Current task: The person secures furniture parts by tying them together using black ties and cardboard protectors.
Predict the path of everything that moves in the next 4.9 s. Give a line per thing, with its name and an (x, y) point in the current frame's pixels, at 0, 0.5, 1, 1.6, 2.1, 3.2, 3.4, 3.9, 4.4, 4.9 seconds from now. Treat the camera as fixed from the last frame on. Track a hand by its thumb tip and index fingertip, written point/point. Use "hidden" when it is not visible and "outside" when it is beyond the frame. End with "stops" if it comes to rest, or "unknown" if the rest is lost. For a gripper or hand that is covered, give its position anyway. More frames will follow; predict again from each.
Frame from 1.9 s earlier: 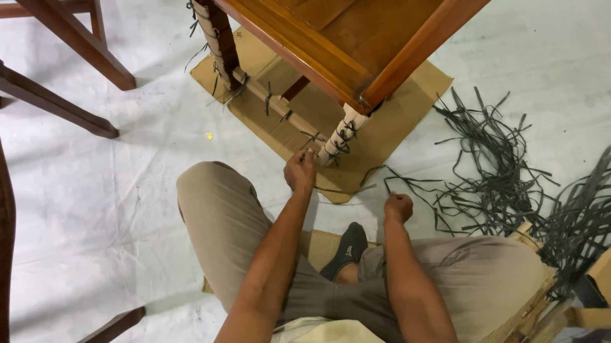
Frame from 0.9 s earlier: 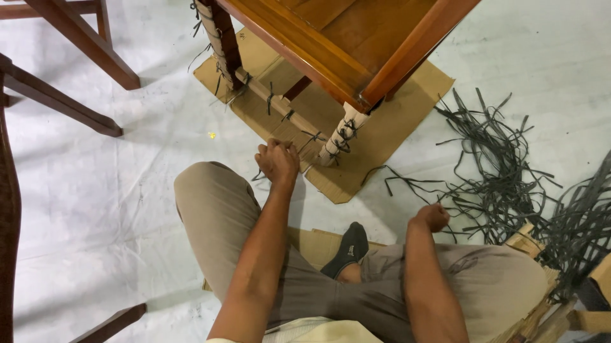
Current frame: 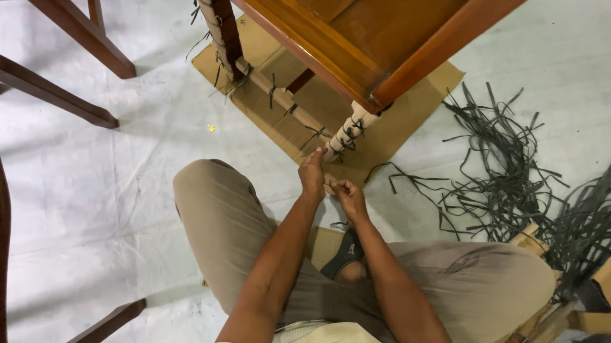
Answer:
black tie strip: (330, 188) (366, 206) (360, 177) (345, 156) (348, 159) (343, 164) (345, 164) (342, 169) (338, 175) (340, 177)
left hand: (319, 148)/(326, 150) (310, 137)/(318, 140) (328, 137)/(332, 133) (332, 137)/(337, 128) (328, 138)/(328, 136) (332, 155)/(328, 158) (334, 158)/(329, 160) (336, 162)/(333, 165) (339, 165)/(338, 169) (340, 167)/(336, 170)
right hand: (333, 183)/(332, 187) (367, 182)/(364, 186) (371, 142)/(372, 146) (363, 137)/(364, 135) (362, 151)/(365, 145) (351, 170)/(347, 174) (347, 171)/(345, 176) (343, 177)/(343, 184) (338, 182)/(336, 187) (340, 188)/(340, 186)

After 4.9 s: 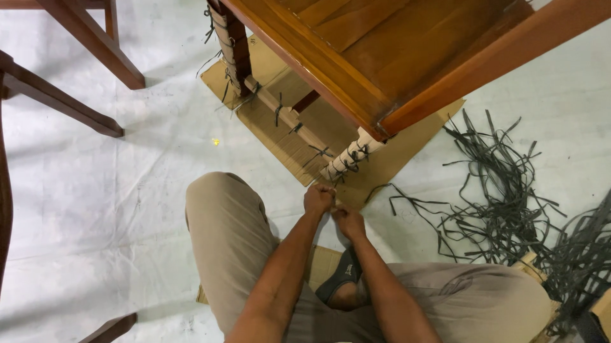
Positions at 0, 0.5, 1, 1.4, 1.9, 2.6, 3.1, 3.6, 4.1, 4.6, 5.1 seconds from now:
black tie strip: (335, 200) (336, 191) (337, 188) (335, 187) (331, 188) (332, 186) (334, 186) (333, 190) stops
right hand: (334, 211)/(335, 209) (336, 188)/(342, 187) (336, 186)/(338, 185) (337, 188)/(339, 186) (337, 190)/(338, 188) (339, 193)/(336, 186) (338, 194)/(338, 189) (337, 196)/(338, 192) (337, 195)/(340, 195) (334, 196)/(339, 198) (335, 199)/(337, 196)

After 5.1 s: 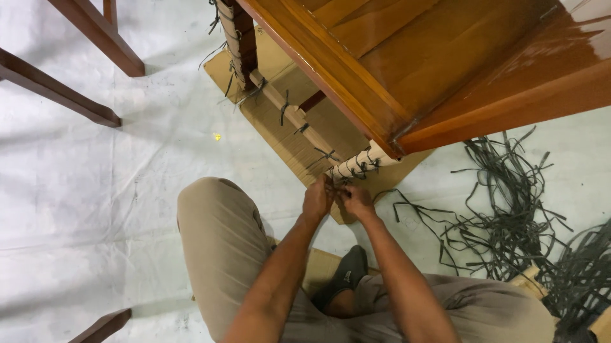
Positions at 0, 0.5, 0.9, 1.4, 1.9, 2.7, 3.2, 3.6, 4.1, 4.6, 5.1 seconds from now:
left hand: (331, 188)/(329, 182) (333, 191)/(332, 189) (331, 187)/(334, 187) (327, 193)/(332, 192) (335, 196)/(338, 189) (323, 188)/(330, 181) (322, 187)/(328, 182) (325, 197)/(329, 191) (333, 198)/(330, 199) (330, 189)/(328, 191) (330, 191)/(328, 191)
right hand: (339, 193)/(341, 189) (347, 191)/(347, 190) (351, 196)/(351, 192) (354, 201)/(354, 195) (342, 201)/(344, 191) (347, 197)/(347, 188) (346, 199)/(344, 190) (338, 200)/(335, 194) stops

